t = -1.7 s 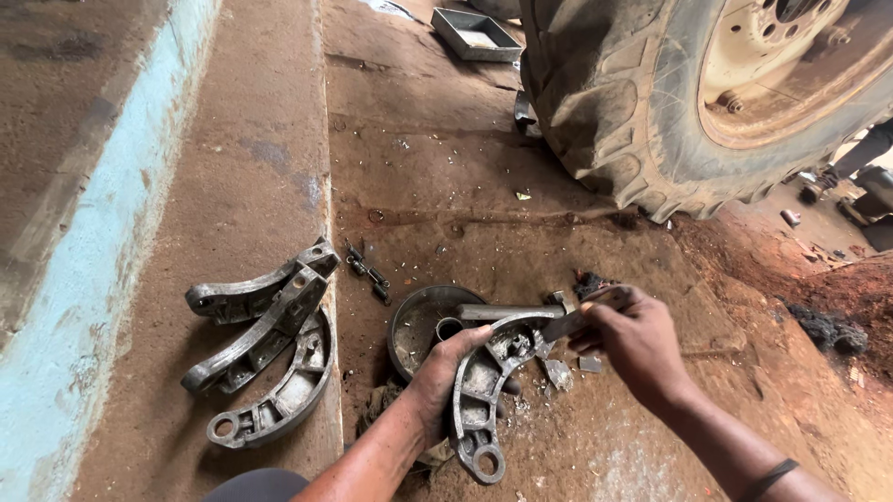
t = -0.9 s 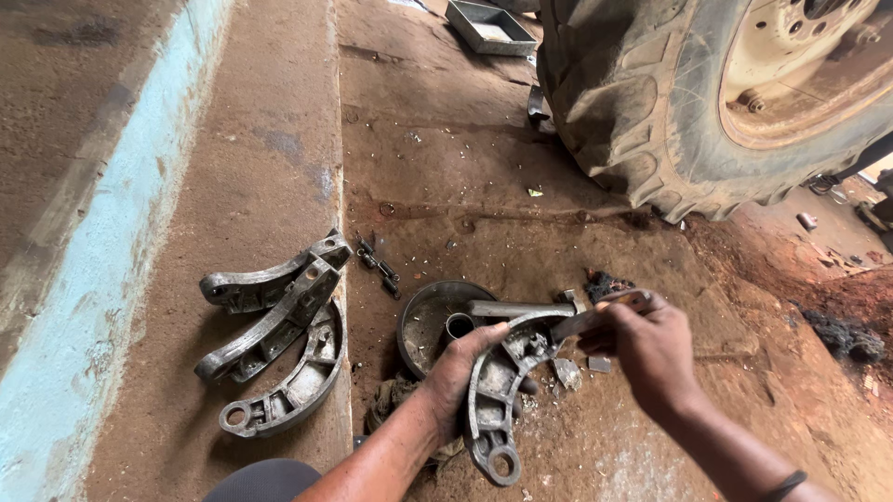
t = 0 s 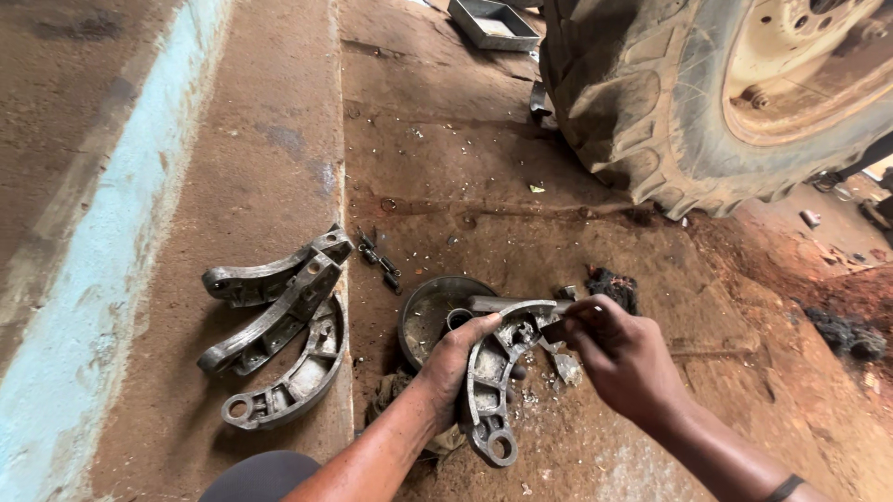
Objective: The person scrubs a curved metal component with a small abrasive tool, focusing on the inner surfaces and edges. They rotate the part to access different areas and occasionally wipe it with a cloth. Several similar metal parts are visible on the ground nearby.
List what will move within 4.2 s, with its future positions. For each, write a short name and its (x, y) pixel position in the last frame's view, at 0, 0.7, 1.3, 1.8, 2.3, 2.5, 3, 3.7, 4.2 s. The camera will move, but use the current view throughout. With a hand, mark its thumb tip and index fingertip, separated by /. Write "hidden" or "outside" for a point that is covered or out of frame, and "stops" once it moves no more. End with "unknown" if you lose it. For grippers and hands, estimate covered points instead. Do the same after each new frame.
flat metal scraper blade: (569, 323) (570, 324) (543, 340) (517, 364) hidden hidden hidden (542, 364) (526, 352)
right hand: (570, 326)/(564, 323) (578, 323)/(566, 323) (542, 346)/(539, 347) (510, 378)/(507, 374) (525, 348)/(521, 350) (515, 361)/(509, 356) (525, 342)/(521, 351) (530, 372)/(523, 368) (538, 343)/(532, 354)

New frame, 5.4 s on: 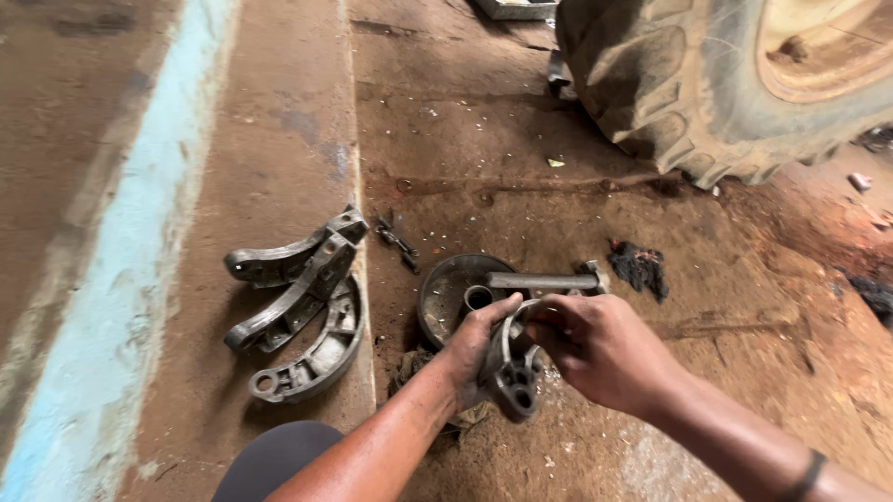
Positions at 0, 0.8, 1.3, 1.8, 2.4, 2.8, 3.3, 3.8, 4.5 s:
curved metal brake shoe: (508, 351) (509, 341) (514, 331) (526, 320) (537, 355) (551, 387) (530, 394) (542, 411) (544, 401)
flat metal scraper blade: (536, 328) (532, 354) (581, 300) (545, 326) (563, 354) (590, 346) (584, 393) (571, 360) hidden
left hand: (517, 293)/(541, 323) (507, 287)/(536, 313) (502, 294)/(528, 314) (486, 274)/(536, 293) (504, 306)/(550, 310) (538, 328)/(577, 367) (502, 318)/(561, 347) (514, 331)/(570, 376) (531, 338)/(568, 365)
right hand: (540, 336)/(525, 330) (538, 364)/(530, 357) (604, 297)/(594, 290) (572, 342)/(554, 330) (623, 411)/(565, 336) (628, 367)/(578, 327) (617, 395)/(574, 378) (584, 369)/(583, 357) (578, 375)/(568, 372)

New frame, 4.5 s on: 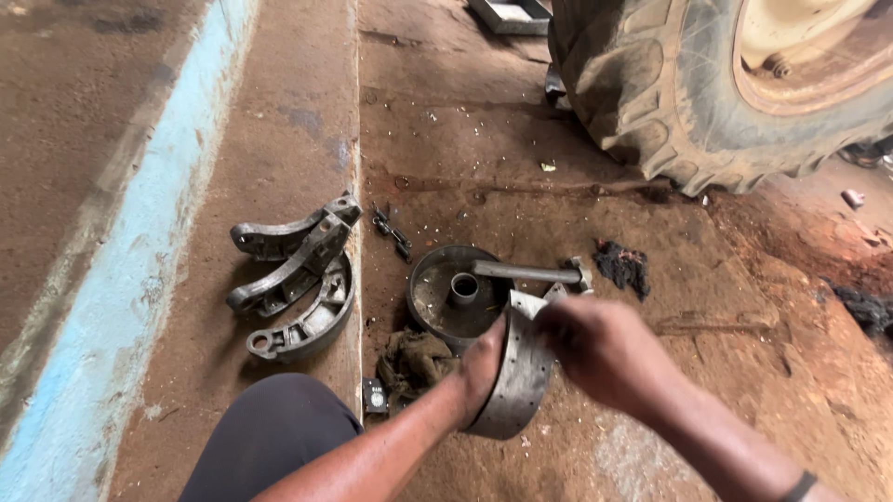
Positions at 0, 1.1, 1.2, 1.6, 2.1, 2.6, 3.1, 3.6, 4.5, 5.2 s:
curved metal brake shoe: (519, 367) (500, 347) (502, 351) (517, 354) (513, 341) (499, 331) (497, 323) (495, 292) (470, 285) (469, 281)
flat metal scraper blade: hidden (535, 318) (530, 329) (537, 328) (518, 345) (529, 335) (520, 366) (511, 348) hidden (515, 336)
left hand: (510, 310)/(542, 335) (483, 293)/(516, 320) (483, 298)/(518, 319) (494, 289)/(531, 313) (484, 285)/(530, 314) (462, 280)/(513, 305) (474, 278)/(508, 293) (473, 277)/(517, 299) (429, 265)/(466, 269) (449, 258)/(492, 285)
right hand: (543, 332)/(535, 330) (551, 327)/(544, 323) (541, 342)/(521, 333) (532, 344)/(520, 294) (527, 365)/(509, 340) (546, 347)/(528, 327) (535, 371)/(521, 359) (537, 371)/(508, 355) (495, 396)/(492, 378) (525, 345)/(521, 347)

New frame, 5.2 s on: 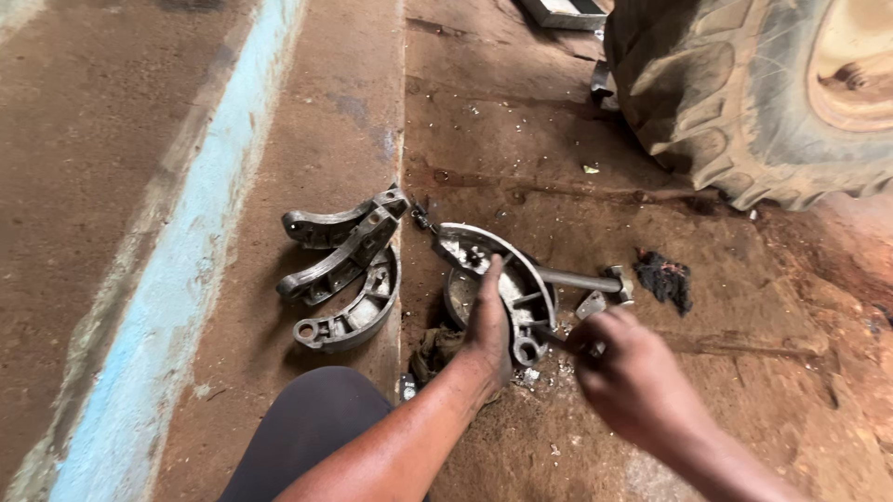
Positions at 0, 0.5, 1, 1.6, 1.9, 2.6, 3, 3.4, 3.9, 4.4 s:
flat metal scraper blade: (561, 342) (551, 334) (586, 336) (571, 328) (565, 327) (565, 327) (567, 329) (561, 331) (585, 330) (566, 328)
left hand: (492, 254)/(532, 284) (486, 257)/(498, 263) (475, 263)/(478, 274) (476, 264)/(479, 273) (478, 261)/(483, 266) (482, 264)/(515, 270) (486, 262)/(521, 275) (488, 263)/(515, 278) (471, 257)/(500, 264) (477, 260)/(507, 270)
right hand: (572, 352)/(567, 353) (552, 345)/(546, 319) (587, 329)/(581, 330) (575, 319)/(571, 322) (572, 318)/(564, 317) (566, 318)/(562, 316) (569, 321)/(563, 316) (562, 323)/(552, 321) (587, 319)/(583, 318) (572, 319)/(565, 321)

